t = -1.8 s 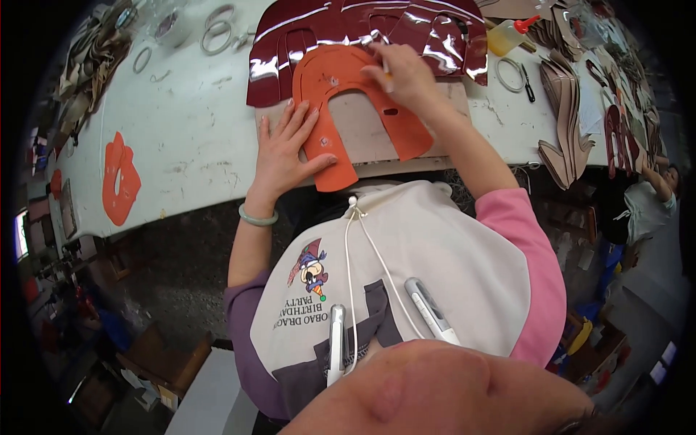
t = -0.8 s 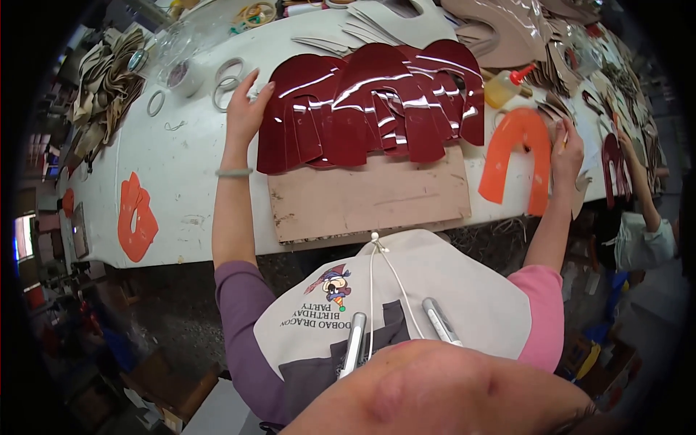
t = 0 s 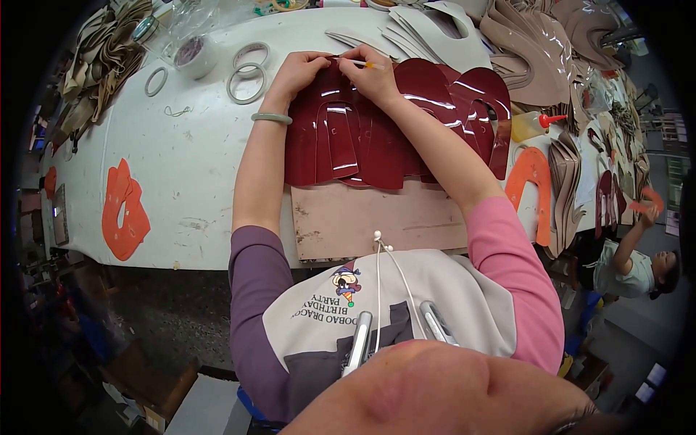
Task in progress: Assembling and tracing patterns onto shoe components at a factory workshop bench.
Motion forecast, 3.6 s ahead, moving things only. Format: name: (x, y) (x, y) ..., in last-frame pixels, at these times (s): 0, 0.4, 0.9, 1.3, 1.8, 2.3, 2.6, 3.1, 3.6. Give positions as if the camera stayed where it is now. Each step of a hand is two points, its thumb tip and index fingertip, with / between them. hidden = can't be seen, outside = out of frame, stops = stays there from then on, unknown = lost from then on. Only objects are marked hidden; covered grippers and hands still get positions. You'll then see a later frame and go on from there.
marking pen with yellow band: (357, 62) (360, 63) (463, 62) (441, 79) (439, 82) (447, 81) (448, 74) (449, 73) (524, 97)
burgundy shoe uppers with white backing: (324, 103) (326, 105) (306, 84) stops
glossy burgundy shoe upper: (422, 87) (422, 87) (422, 87) (416, 98) (417, 98) (416, 98) (415, 97) (415, 96) (386, 87)
left hand: (323, 64)/(331, 59) (323, 64)/(332, 60) (352, 52)/(353, 39) (402, 72)/(406, 67) (404, 70)/(406, 71) (405, 70)/(411, 67) (405, 70)/(416, 60) (407, 68)/(418, 58) (398, 65)/(399, 50)
right hand: (344, 62)/(345, 58) (343, 65)/(346, 63) (431, 52)/(431, 50) (428, 75)/(428, 74) (424, 78)/(425, 74) (430, 77)/(430, 74) (431, 67)/(432, 64) (432, 66)/(433, 64) (502, 75)/(500, 73)

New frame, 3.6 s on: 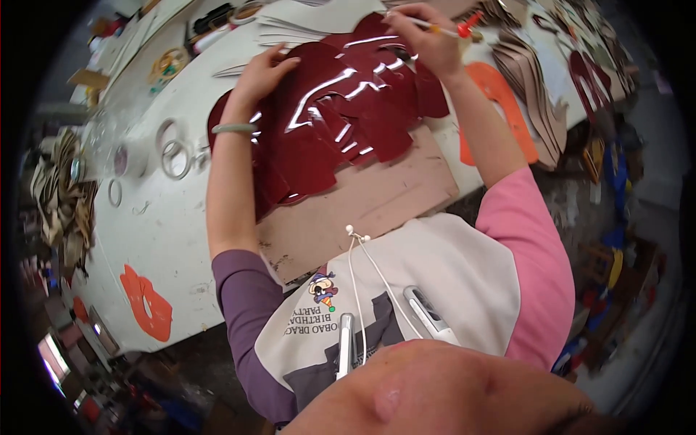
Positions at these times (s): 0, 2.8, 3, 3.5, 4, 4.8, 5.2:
orange U-shaped template: (489, 87) (492, 82) (505, 37) (134, 364) (133, 322) stops
marking pen with yellow band: (430, 26) hidden hidden (162, 298) (236, 267) (286, 244) (250, 103)
burgundy shoe uppers with white backing: (223, 114) (223, 114) (223, 114) (223, 114) (223, 114) (223, 114) (241, 120)
left hand: (293, 63)/(290, 48) (169, 224)/(164, 215) (165, 244)/(163, 234) (157, 305)/(153, 289) (133, 310)/(127, 309) (166, 216)/(161, 210) (197, 151)/(191, 144)
right hand: (393, 17)/(390, 16) (510, 77)/(514, 68) (565, 52)/(564, 43) (178, 299)/(166, 309) (240, 280)/(230, 274) (276, 254)/(273, 252) (231, 109)/(230, 94)

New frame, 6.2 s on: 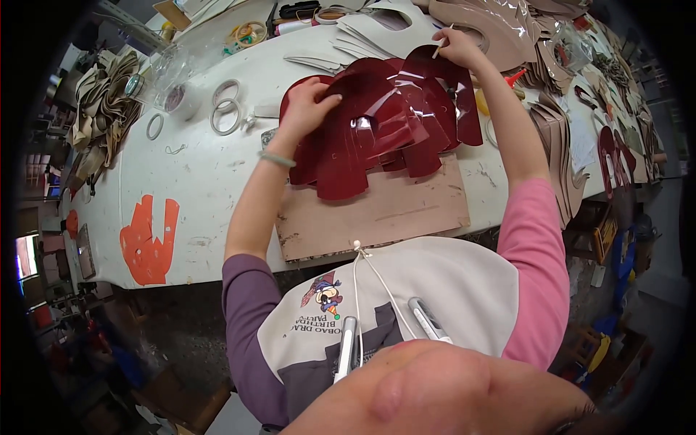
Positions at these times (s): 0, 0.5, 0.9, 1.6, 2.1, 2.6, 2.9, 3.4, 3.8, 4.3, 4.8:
marking pen with yellow band: (442, 41) (620, 62) (391, 44) (415, 68) (530, 98) (366, 47) (380, 70) (395, 73) (402, 62) (399, 50) (553, 68)
burgundy shoe uppers with white backing: (357, 109) (361, 82) (367, 103) (314, 101) (301, 95) (271, 118) (284, 109) (256, 77) (349, 105) (291, 200) (279, 108)
glossy burgundy shoe upper: (440, 74) (529, 47) (381, 77) hidden hidden hidden hidden hidden hidden hidden hidden
glossy burgundy shoe upper: hidden hidden (431, 103) (408, 91) (468, 62) (300, 100) hidden hidden hidden hidden hidden
glossy burgundy shoe upper: hidden hidden hidden hidden (399, 105) (399, 105) (410, 105) (399, 108) (416, 125) (364, 60) hidden
left hand: (330, 98)/(328, 86) (331, 75)/(333, 61) (339, 94)/(341, 82) (286, 105)/(282, 92) (264, 112)/(268, 98) (250, 113)/(260, 99) (258, 125)/(261, 110) (192, 128)/(201, 109) (315, 106)/(317, 92) (244, 150)/(254, 140) (187, 145)/(172, 115)
right hand: (442, 50)/(434, 38) (555, 18)/outside (374, 54)/(377, 40) (402, 78)/(412, 67) (494, 82)/(518, 74) (329, 71)/(344, 51) (357, 80)/(377, 69) (380, 84)/(390, 73) (386, 73)/(389, 64) (376, 45)/(385, 37) (544, 69)/(547, 59)

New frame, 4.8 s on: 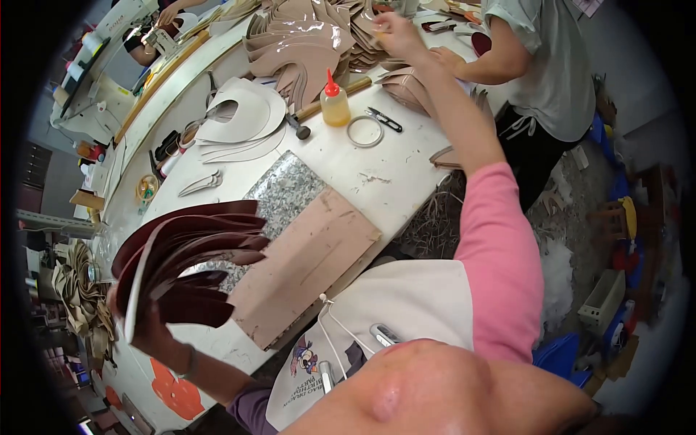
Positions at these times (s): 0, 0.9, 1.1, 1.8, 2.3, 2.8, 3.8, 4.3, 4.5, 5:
burgundy shoe uppers with white backing: (174, 250) (98, 344) (108, 353) (126, 346) (105, 362) (150, 329) (289, 264) stops
stack of white U-shaped pieces: (241, 117) (241, 117) (241, 117) (241, 117) (242, 128) (237, 122) (247, 115) (246, 104) (227, 104) (187, 120)
left hand: (144, 304)/(123, 288) (107, 388)/(108, 394) (118, 395)/(116, 397) (129, 380)/(117, 381) (121, 376)/(108, 383) (142, 370)/(132, 361) (285, 305)/(259, 287) (219, 272)/(203, 257) (204, 160)/(215, 156) (190, 114)/(205, 107)
right hand: (371, 37)/(369, 25) (327, 164)/(317, 160) (287, 196)/(279, 192) (265, 203)/(256, 191) (228, 141)/(225, 117) (235, 165)/(216, 129) (230, 157)/(219, 117) (227, 136)/(229, 106) (218, 124)/(225, 98) (210, 146)/(203, 115)

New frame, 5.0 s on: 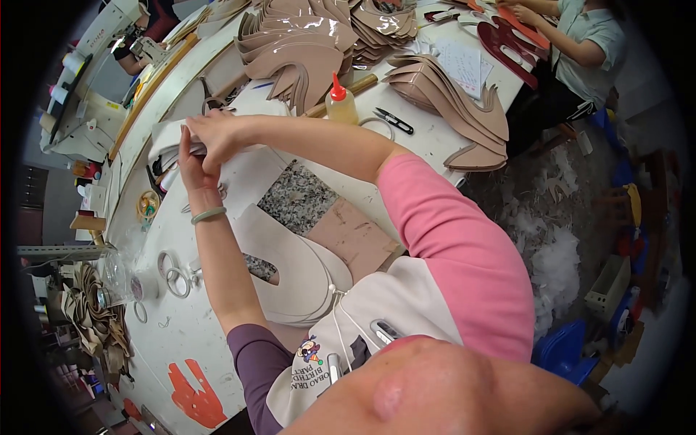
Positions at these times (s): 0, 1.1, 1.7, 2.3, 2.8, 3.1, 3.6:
burgundy shoe uppers with white backing: (296, 272) (296, 272) (343, 268) (317, 290) (323, 292) (323, 294) (325, 298)
stack of white U-shaped pieces: (179, 139) (229, 316) (288, 296) (287, 294) (289, 300) stops
left hand: (182, 131)/(198, 121) (152, 309)/(155, 284) (287, 330)/(278, 313) (293, 319)/(280, 310) (298, 319)/(283, 312) (303, 319)/(286, 314) (293, 322)/(276, 315)
right hand: (208, 165)/(196, 130) (209, 256)/(191, 226) (286, 248)/(298, 226) (289, 258)/(289, 228) (309, 262)/(294, 228) (304, 268)/(292, 232) (290, 267)/(288, 239)

